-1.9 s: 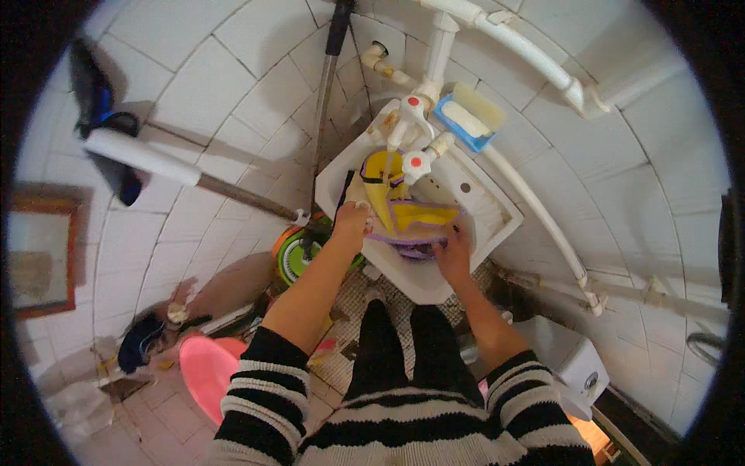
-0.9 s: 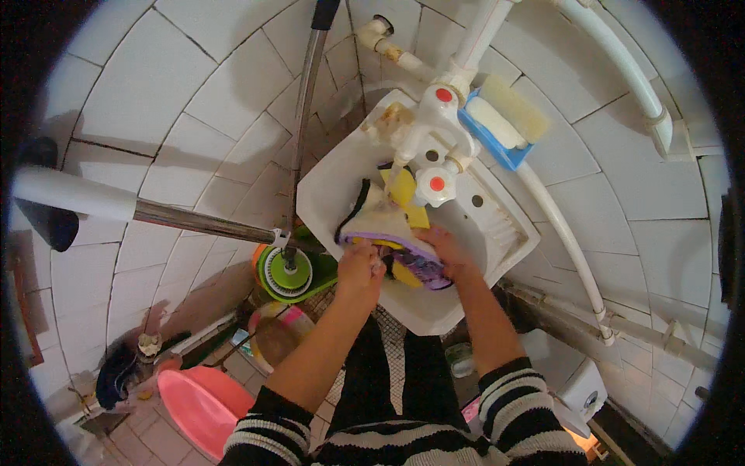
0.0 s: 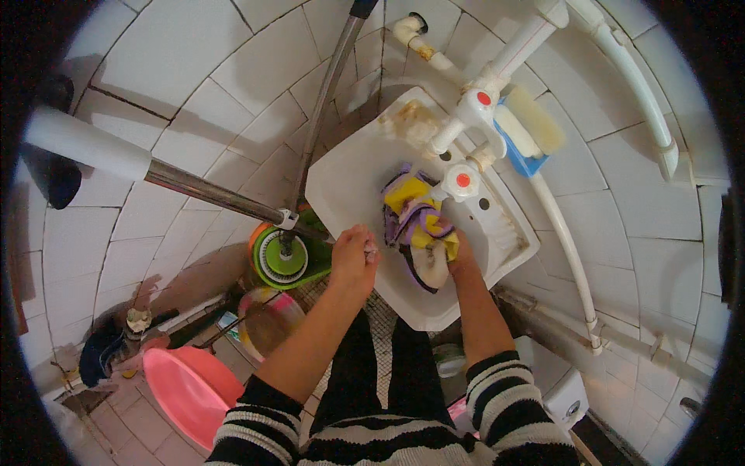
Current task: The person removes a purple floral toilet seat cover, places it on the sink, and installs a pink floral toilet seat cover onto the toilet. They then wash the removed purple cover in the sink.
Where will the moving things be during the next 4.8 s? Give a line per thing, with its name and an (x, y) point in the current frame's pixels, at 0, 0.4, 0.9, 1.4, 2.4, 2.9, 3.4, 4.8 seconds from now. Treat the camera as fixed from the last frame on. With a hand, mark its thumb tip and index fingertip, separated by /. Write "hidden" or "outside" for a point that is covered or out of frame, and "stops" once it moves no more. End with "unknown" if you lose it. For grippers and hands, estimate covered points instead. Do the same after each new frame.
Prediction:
purple and yellow floral toilet seat cover: (419, 224) (407, 212) (406, 212) (404, 210) (408, 208) (414, 223) (406, 223) (404, 215)
left hand: (370, 238)/(365, 233) (362, 238)/(364, 235) (368, 239)/(364, 239) (376, 238)/(373, 236) (355, 250)/(354, 250) (355, 243)/(355, 244) (356, 248)/(358, 248) (351, 242)/(353, 243)
right hand: (432, 224)/(433, 217) (402, 234)/(413, 214) (413, 256)/(420, 231) (453, 237)/(454, 226) (410, 223)/(421, 208) (413, 220)/(424, 206) (399, 202)/(404, 196) (427, 211)/(439, 200)

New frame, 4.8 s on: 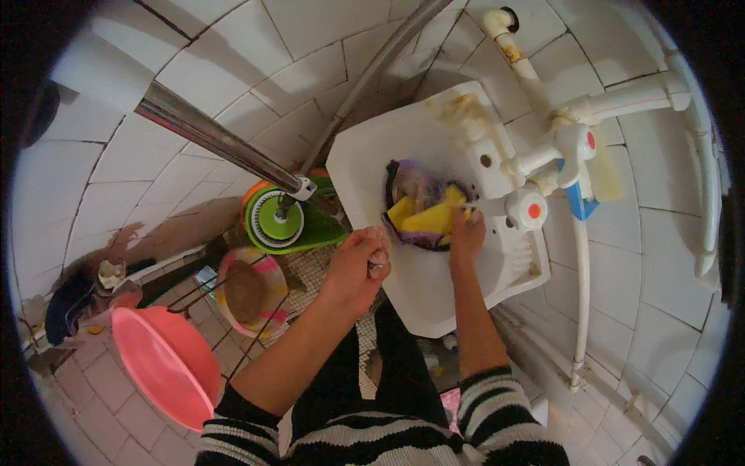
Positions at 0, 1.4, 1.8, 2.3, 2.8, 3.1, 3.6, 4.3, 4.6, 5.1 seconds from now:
purple and yellow floral toilet seat cover: (426, 210) (430, 204) (418, 203) (435, 209) (431, 212) (447, 243) (446, 248) (447, 268) (445, 267) (452, 259)
left hand: (375, 232)/(376, 233) (395, 221)/(396, 217) (380, 230)/(381, 227) (381, 221)/(385, 221) (383, 229)/(387, 230) (395, 234)/(397, 238) (404, 235)/(406, 236) (401, 234)/(401, 235) (403, 229)/(402, 228) (403, 222)/(404, 220)
right hand: (452, 212)/(465, 204) (407, 227)/(413, 201) (433, 185)/(436, 179) (405, 214)/(415, 187) (437, 184)/(450, 175) (454, 263)/(466, 249) (428, 206)/(438, 202) (414, 240)/(420, 235) (418, 251)/(425, 229) (481, 241)/(505, 219)

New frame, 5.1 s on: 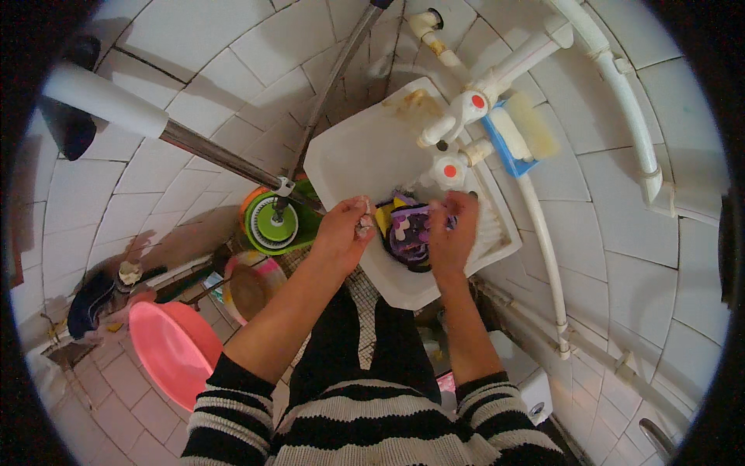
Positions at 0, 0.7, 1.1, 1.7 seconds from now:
purple and yellow floral toilet seat cover: (410, 231) (410, 231) (400, 222) (395, 245)
left hand: (364, 202)/(365, 200) (367, 220)/(369, 217) (360, 218)/(363, 217) (359, 215)/(361, 216)
right hand: (432, 209)/(452, 188) (411, 210)/(440, 184) (405, 205)/(408, 191) (384, 239)/(398, 224)

